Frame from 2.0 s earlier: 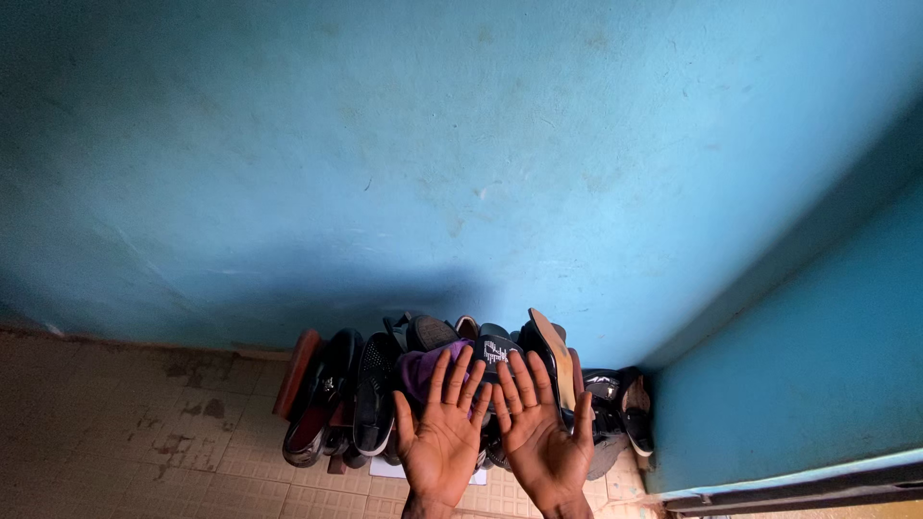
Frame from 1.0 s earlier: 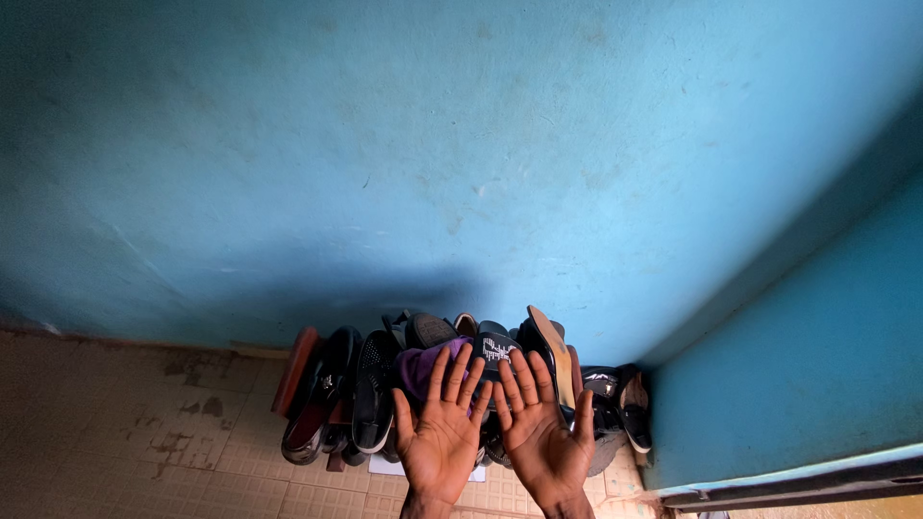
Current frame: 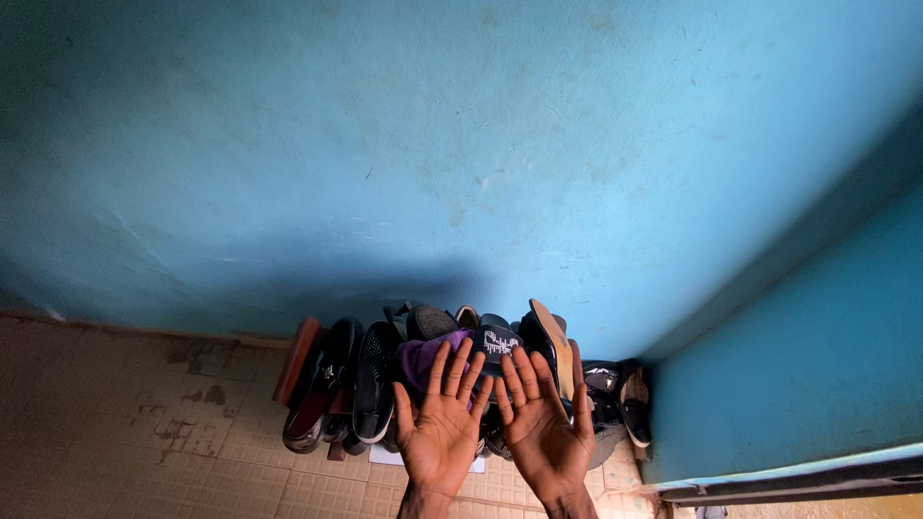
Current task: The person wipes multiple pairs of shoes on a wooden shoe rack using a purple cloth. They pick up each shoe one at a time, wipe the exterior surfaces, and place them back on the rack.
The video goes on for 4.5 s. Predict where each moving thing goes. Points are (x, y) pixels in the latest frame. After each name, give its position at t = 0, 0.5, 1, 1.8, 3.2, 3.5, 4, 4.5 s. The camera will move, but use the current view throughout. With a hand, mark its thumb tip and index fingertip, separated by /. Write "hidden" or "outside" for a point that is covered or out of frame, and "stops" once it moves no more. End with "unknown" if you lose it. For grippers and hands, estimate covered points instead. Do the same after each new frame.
purple cloth: (428, 358) (428, 358) (450, 367) (492, 407) (621, 417) (602, 468) (671, 453) (767, 437)
black sandal with tan sole: (551, 345) (551, 345) (551, 345) (551, 345) (564, 356) (553, 355) (575, 370) (653, 402)
left hand: (390, 382)/(447, 340) (426, 372)/(417, 357) (450, 359)/(439, 338) (479, 404)/(474, 383) (541, 417)/(532, 404) (576, 420)/(569, 408) (590, 415)/(584, 411) (663, 430)/(652, 420)
right hand: (586, 381)/(533, 352) (606, 381)/(571, 363) (552, 384)/(538, 382) (493, 399)/(481, 389) (585, 396)/(576, 405) (580, 427)/(562, 422) (605, 432)/(595, 427) (681, 434)/(671, 453)

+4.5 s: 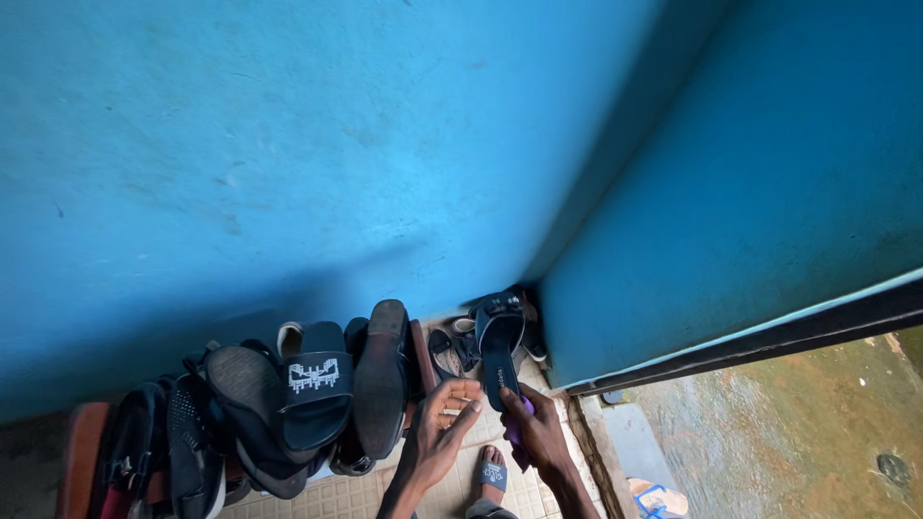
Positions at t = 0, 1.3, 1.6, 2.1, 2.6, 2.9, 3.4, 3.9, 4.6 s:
purple cloth: (519, 425) (496, 371) (421, 397) (332, 417) (322, 428) (321, 446) (348, 471) (362, 490) (377, 464)
black sandal with tan sole: (499, 349) (479, 337) stops
black slide with white logo: (316, 386) (316, 386) (316, 386) (296, 378) (288, 389) (306, 370) (386, 390) (388, 405) (340, 401)
left hand: (477, 403)/(475, 389) (423, 411)/(419, 401) (351, 415)/(349, 408) (291, 423)/(295, 439) (262, 448)/(264, 448) (216, 464)/(223, 434) (236, 462)/(248, 437) (285, 451)/(284, 417) (269, 451)/(287, 437)
right hand: (505, 392)/(503, 412) (487, 359)/(487, 355) (397, 395)/(404, 388) (299, 425)/(332, 387) (287, 437)/(314, 381) (297, 429)/(303, 425) (396, 402)/(382, 400) (411, 399)/(391, 403) (392, 404)/(385, 407)

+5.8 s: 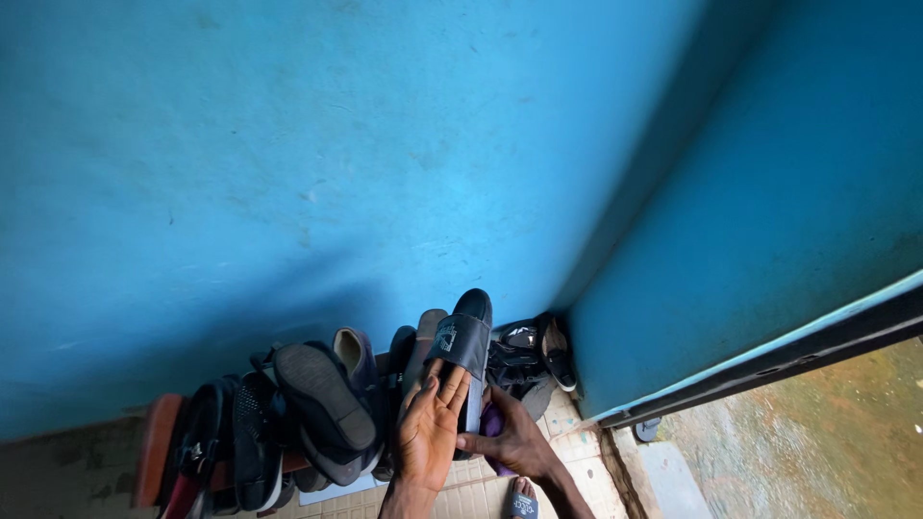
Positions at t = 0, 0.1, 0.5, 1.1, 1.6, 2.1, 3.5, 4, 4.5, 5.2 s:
purple cloth: (492, 425) (503, 425) (548, 454) (550, 416) (515, 401) (450, 454) (446, 467) (423, 493) (414, 493) hidden
black slide with white logo: (461, 358) (468, 355) (514, 400) (522, 378) (511, 365) stops
black glitter loafer with buckle: (424, 343) (424, 343) (424, 343) (424, 343) (424, 343) (416, 387) (411, 395) (395, 409) (396, 411) (426, 412)
left hand: (428, 384)/(443, 361) (447, 375)/(457, 353) (503, 385)/(508, 369) (493, 408)/(495, 407) (433, 420)/(400, 408) (439, 442)/(382, 403) (348, 428)/(363, 409) (391, 436)/(347, 417) (388, 441)/(352, 421) (393, 480)/(374, 424)
right hand: (455, 442)/(474, 415) (473, 435)/(483, 411) (537, 416)/(534, 416) (548, 378)/(546, 395) (498, 375)/(503, 385) (422, 436)/(443, 420) (431, 418)/(429, 398) (401, 441)/(398, 422) (400, 441)/(408, 394) (442, 426)/(435, 388)

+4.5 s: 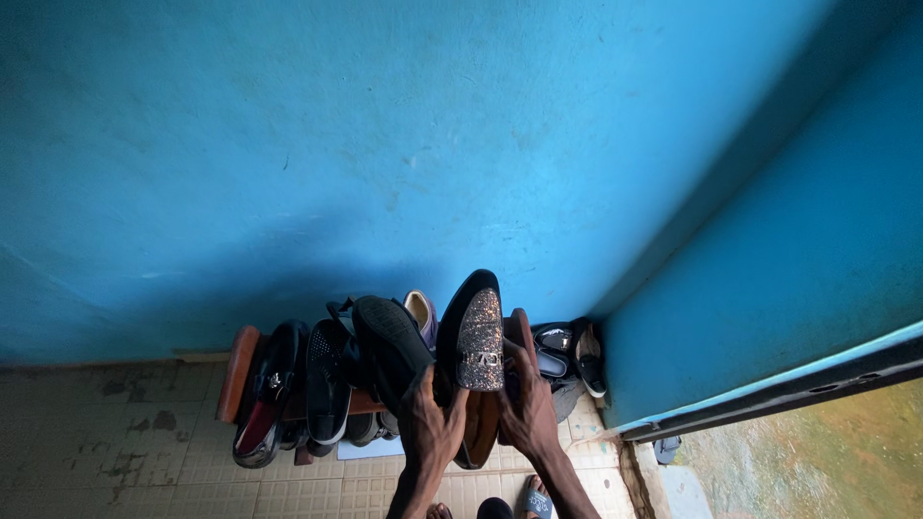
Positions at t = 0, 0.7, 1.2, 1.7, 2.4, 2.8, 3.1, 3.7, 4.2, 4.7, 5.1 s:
purple cloth: (505, 428) hidden hidden (586, 421) (639, 445) (626, 417) (634, 341) (586, 359) (479, 391) (438, 388) (464, 421)
black glitter loafer with buckle: (475, 363) (509, 366) (526, 355) (549, 330) (624, 382) (589, 382) (587, 324) (561, 349) stops
black flat with beige insole: (392, 342) (392, 342) (392, 342) (392, 342) (392, 342) (392, 342) (392, 342) (392, 342) (392, 342) (398, 347) (436, 347)
left hand: (465, 389)/(428, 368) (494, 411)/(464, 366) (524, 415)/(468, 366) (562, 367)/(544, 358) (607, 369)/(593, 365) (600, 371)/(585, 369) (589, 367)/(574, 365) (513, 357)/(512, 381) (419, 385)/(396, 380) (406, 387)/(385, 377) (417, 360)/(421, 359)
right hand: (495, 381)/(504, 342) (531, 376)/(526, 342) (552, 370)/(557, 337) (589, 368)/(577, 361) (645, 396)/(633, 405) (610, 370)/(609, 391) (630, 323)/(639, 327) (564, 341)/(572, 346) (450, 379)/(455, 362) (409, 383)/(436, 351) (465, 370)/(447, 388)

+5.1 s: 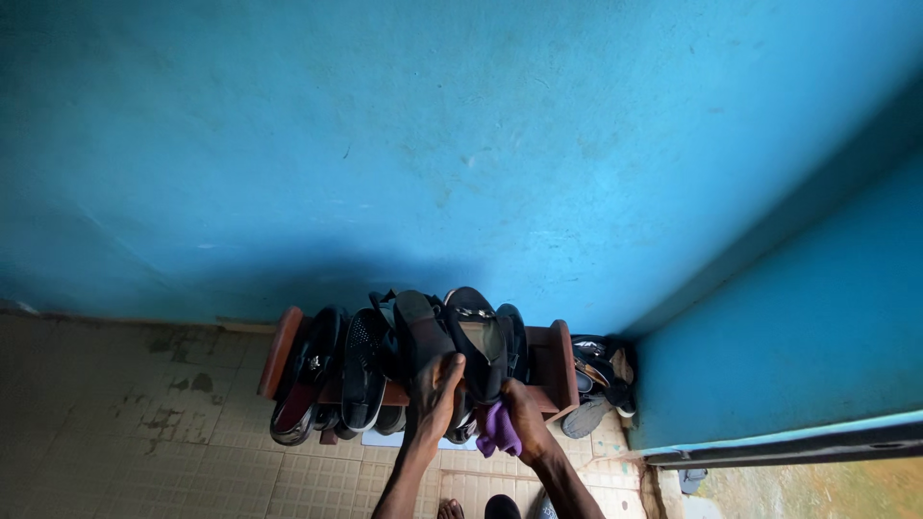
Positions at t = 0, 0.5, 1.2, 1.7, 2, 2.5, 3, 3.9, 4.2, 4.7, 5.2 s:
purple cloth: (498, 428) (527, 425) (540, 381) (541, 384) (545, 385) (538, 391) (530, 397) (581, 396) (559, 439) (599, 445) (623, 456)
black flat with beige insole: (475, 350) (487, 353) (493, 381) (504, 385) (508, 387) (497, 399) (485, 401) (529, 374) (504, 363) (556, 353) (613, 409)
left hand: (459, 361)/(460, 361) (465, 383)/(446, 365) (483, 409)/(451, 370) (470, 404)/(470, 377) (485, 411)/(477, 380) (498, 404)/(462, 379) (481, 391)/(469, 378) (505, 415)/(485, 387) (493, 398)/(497, 400) (565, 406)/(536, 379) (625, 406)/(612, 398)
right hand: (505, 378)/(484, 393) (503, 408)/(498, 382) (520, 374)/(554, 331) (515, 371)/(531, 356) (536, 374)/(544, 357) (516, 388)/(527, 366) (510, 402)/(522, 365) (566, 373)/(586, 352) (554, 391)/(546, 391) (602, 392)/(587, 380) (639, 422)/(622, 426)

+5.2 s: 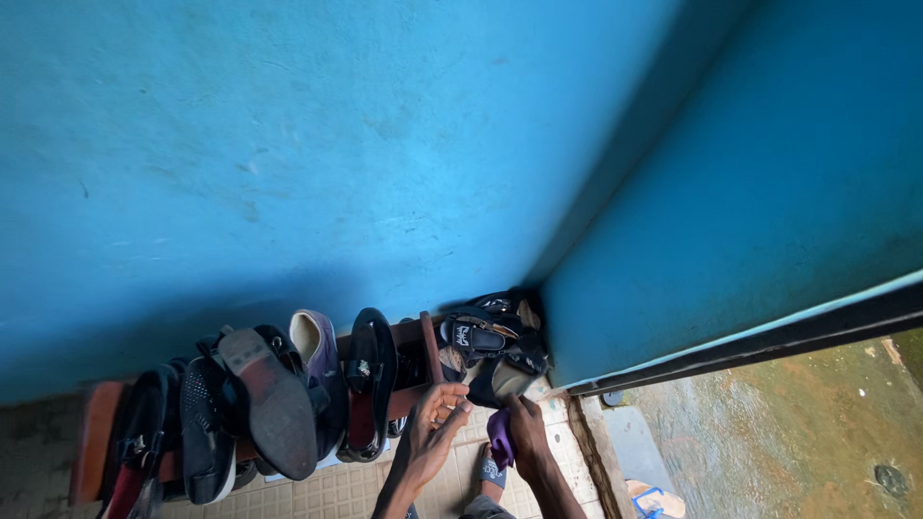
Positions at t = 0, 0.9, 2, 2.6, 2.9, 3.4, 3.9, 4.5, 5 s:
purple cloth: (500, 435) (487, 379) (299, 461) (321, 480) (348, 493) (385, 494) (354, 462) (342, 440) (348, 450)
black flat with beige insole: (509, 372) (499, 307) stops
black glitter loafer with buckle: (268, 401) (268, 401) (259, 393) (283, 389) (320, 395) (303, 428) (296, 418) (288, 427) (307, 399)
left hand: (469, 403)/(465, 391) (437, 393)/(431, 380) (289, 431)/(246, 424) (290, 465)/(259, 419) (287, 462)/(280, 414) (275, 440)/(268, 415) (262, 432)/(261, 419) (263, 445)/(274, 432) (267, 444)/(277, 410)
right hand: (511, 397)/(498, 403) (483, 338)/(477, 337) (257, 464)/(283, 405) (278, 434)/(290, 431) (323, 436)/(322, 432) (366, 404)/(337, 434) (327, 426)/(357, 355) (321, 442)/(319, 375) (311, 449)/(335, 407)

